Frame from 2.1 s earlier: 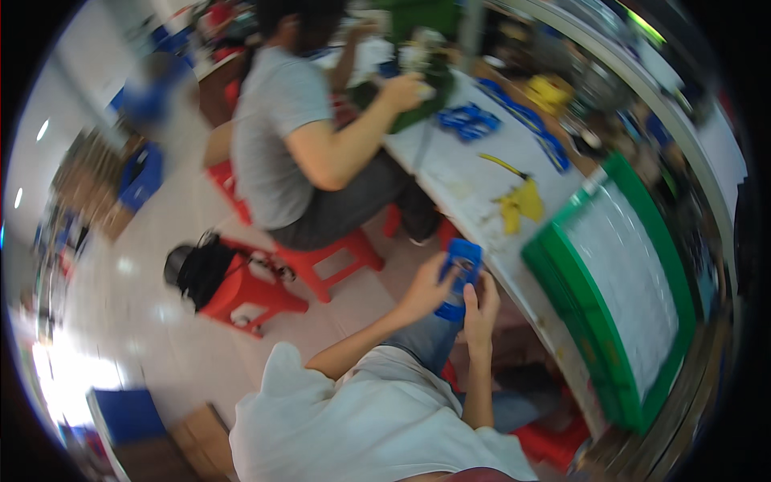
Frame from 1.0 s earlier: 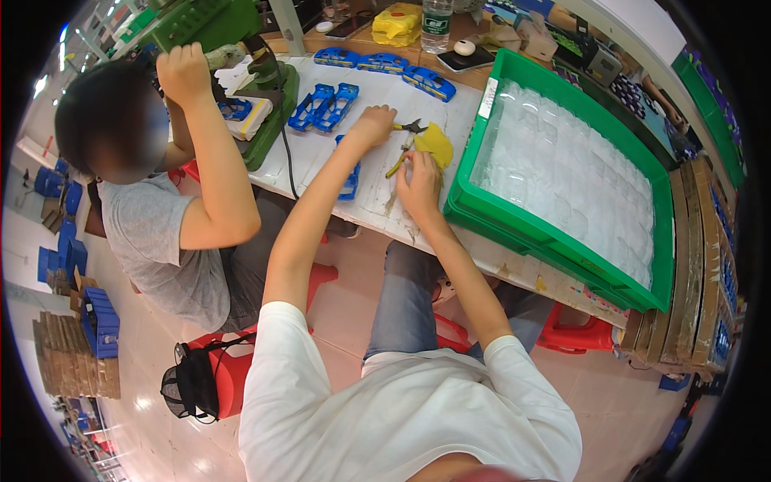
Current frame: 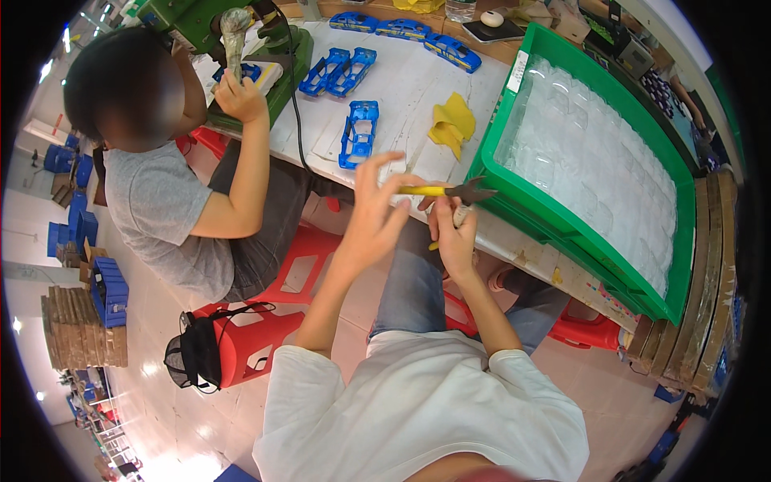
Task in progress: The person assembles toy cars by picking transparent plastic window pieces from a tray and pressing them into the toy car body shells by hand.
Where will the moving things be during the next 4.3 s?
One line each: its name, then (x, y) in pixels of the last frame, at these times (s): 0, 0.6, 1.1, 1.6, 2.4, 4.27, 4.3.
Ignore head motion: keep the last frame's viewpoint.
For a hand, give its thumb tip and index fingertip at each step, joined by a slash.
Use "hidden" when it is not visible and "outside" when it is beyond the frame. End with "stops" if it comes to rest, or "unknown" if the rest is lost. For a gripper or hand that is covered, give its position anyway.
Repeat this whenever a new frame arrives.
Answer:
blue toy car body shell: (358, 134) (358, 134) (358, 134) (405, 173) (411, 188) stops
yellow-handled cutting pliers: (458, 198) (443, 185) (463, 200) (475, 195) (443, 169) (431, 172) (431, 168)
left hand: (403, 204)/(414, 179) (410, 190)/(399, 181) (393, 186)/(380, 169) (408, 200)/(397, 180) (418, 214)/(405, 197) stops
right hand: (440, 195)/(426, 188) (434, 209)/(432, 180) (435, 196)/(422, 197) (451, 186)/(437, 186) (421, 167)/(420, 171) stops

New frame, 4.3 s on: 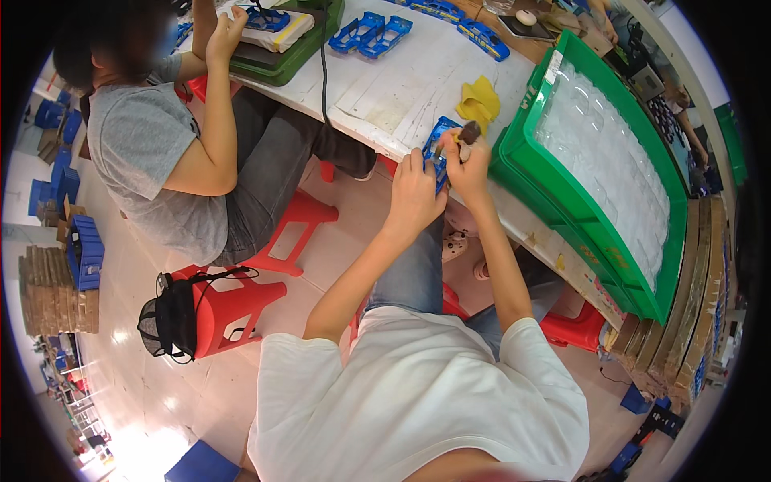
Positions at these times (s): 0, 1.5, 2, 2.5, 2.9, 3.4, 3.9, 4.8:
blue toy car body shell: (438, 153) (437, 153) (438, 152) (438, 153) (432, 157) (425, 161) (381, 183) (389, 64)
yellow-handled cutting pliers: (466, 137) (459, 136) (460, 126) (460, 120) (450, 119) (477, 113) (441, 111) (426, 125)
right hand: (446, 136)/(446, 141) (438, 136)/(440, 141) (440, 129)/(442, 136) (436, 127)/(442, 136) (432, 123)/(437, 135) (454, 120)/(456, 135) (430, 123)/(457, 134) (505, 330)/(491, 295)

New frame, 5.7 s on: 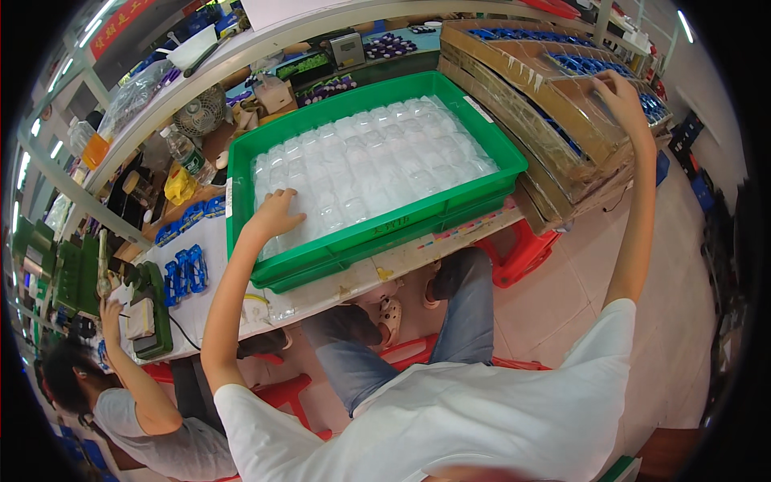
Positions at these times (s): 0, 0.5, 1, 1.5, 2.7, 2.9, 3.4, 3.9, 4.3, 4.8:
blue toy car body shell: hidden hidden (476, 31) (481, 14) (382, 257) (372, 268) (396, 270) (401, 274) (400, 282) (397, 290)
clear plastic window piece: hidden hidden hidden (261, 177) (311, 286) (314, 290) (321, 302) (323, 307) (344, 309) (341, 314)
left hand: (300, 217)/(295, 197) (282, 206)/(279, 201) (268, 191)/(264, 187) (263, 182)/(263, 176) (297, 328)/(297, 313) (295, 331)/(300, 317) (300, 324)/(308, 313) (316, 336)/(322, 330) (330, 333)/(331, 330) (325, 342)/(326, 337)
right hand: (597, 77)/(597, 79) (473, 26)/(487, 24) (474, 31)/(487, 29) (482, 16)/(497, 24) (412, 264)/(364, 259) (396, 278)/(359, 265) (428, 280)/(375, 266) (432, 283)/(382, 271) (430, 282)/(374, 270) (418, 279)/(377, 271)

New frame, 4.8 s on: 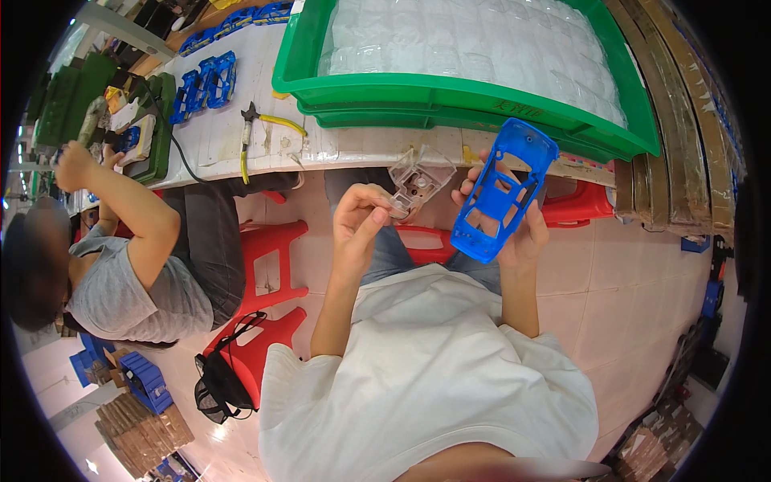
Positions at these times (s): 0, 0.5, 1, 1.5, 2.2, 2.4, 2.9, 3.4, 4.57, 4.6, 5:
blue toy car body shell: (504, 190) (500, 201) (502, 197) (505, 197) (533, 211) (519, 211) (501, 208) (500, 197) (489, 196) stops
clear plastic window piece: (418, 183) (482, 220) (493, 225) (494, 224) (477, 226) (446, 210) (423, 189) (496, 220) (489, 211) stops
left hand: (382, 212)/(383, 204) (434, 270)/(452, 270) (465, 279)/(483, 268) (458, 277)/(480, 271) (435, 259)/(452, 247) (416, 266)/(425, 223) (431, 254)/(439, 258) (483, 275)/(492, 277) (499, 269)/(485, 207) (500, 268)/(485, 204) (501, 273)/(484, 200)
right hand: (543, 196)/(484, 153) (542, 192)/(483, 165) (547, 195)/(486, 155) (548, 189)/(487, 154) (571, 186)/(495, 190) (563, 184)/(477, 180) (551, 192)/(470, 155) (544, 177)/(474, 162) (525, 177)/(473, 155) (522, 178)/(471, 157) (520, 182)/(473, 157)

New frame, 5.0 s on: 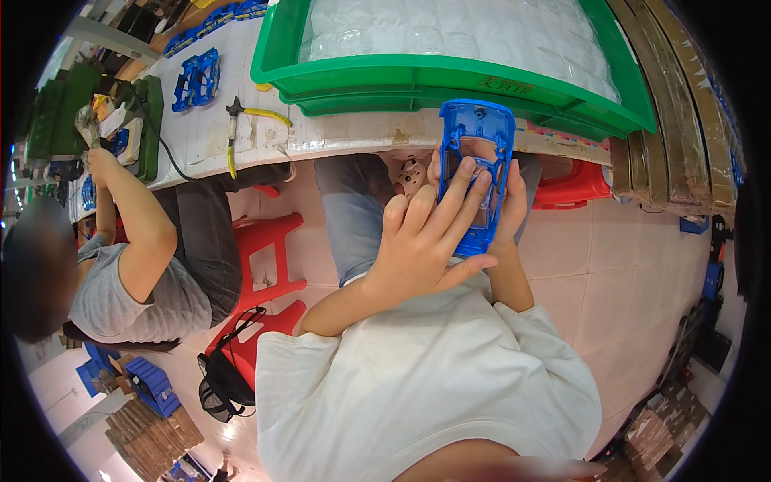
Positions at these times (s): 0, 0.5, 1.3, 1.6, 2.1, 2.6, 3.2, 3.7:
blue toy car body shell: (475, 176) (465, 175) (459, 176) (484, 155) (487, 156) (487, 155) (465, 162) (437, 137)
clear plastic window piece: (476, 192) (466, 190) (458, 188) (477, 171) (478, 172) (478, 170) (459, 180) (434, 152)
left hand: (495, 255)/(473, 180) (488, 248)/(466, 179) (469, 250)/(459, 189) (474, 239)/(468, 189) (474, 240)/(472, 191) (471, 242)/(473, 191) (438, 196)/(409, 127) (417, 167)/(404, 131)
right hand: (511, 160)/(460, 137) (512, 172)/(446, 129) (500, 183)/(437, 122) (536, 147)/(458, 106) (537, 149)/(451, 114) (535, 157)/(465, 111) (520, 146)/(439, 117) (431, 169)/(424, 152)

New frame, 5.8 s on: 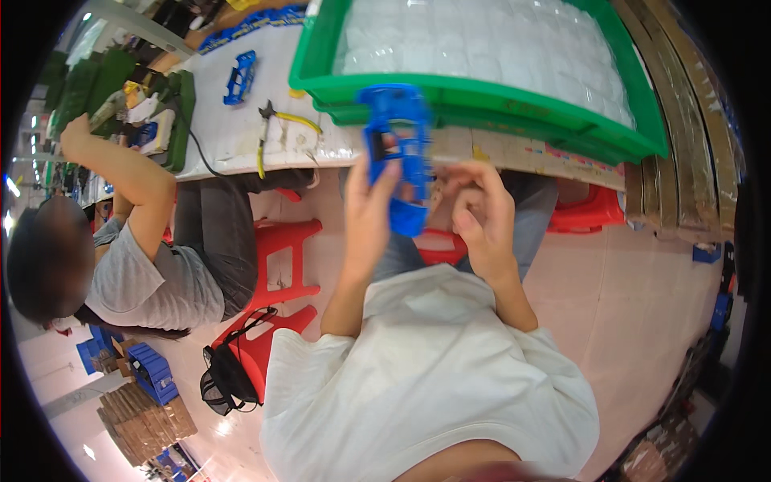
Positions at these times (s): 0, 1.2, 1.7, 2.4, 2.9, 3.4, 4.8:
blue toy car body shell: (398, 157) (224, 128) stops
blue toy car body shell: hidden hidden (724, 210) (658, 252) (577, 196) (532, 205) (555, 193)
clear plastic window piece: hidden hidden hidden (460, 16) (500, 143) (390, 115) (464, 169)
left hand: (395, 160)/(389, 136) (351, 25)/(356, 10) (421, 13)/outside (456, 34)/(464, 24) (461, 183)/(481, 173) (368, 148)/(359, 134) (426, 184)/(430, 168)

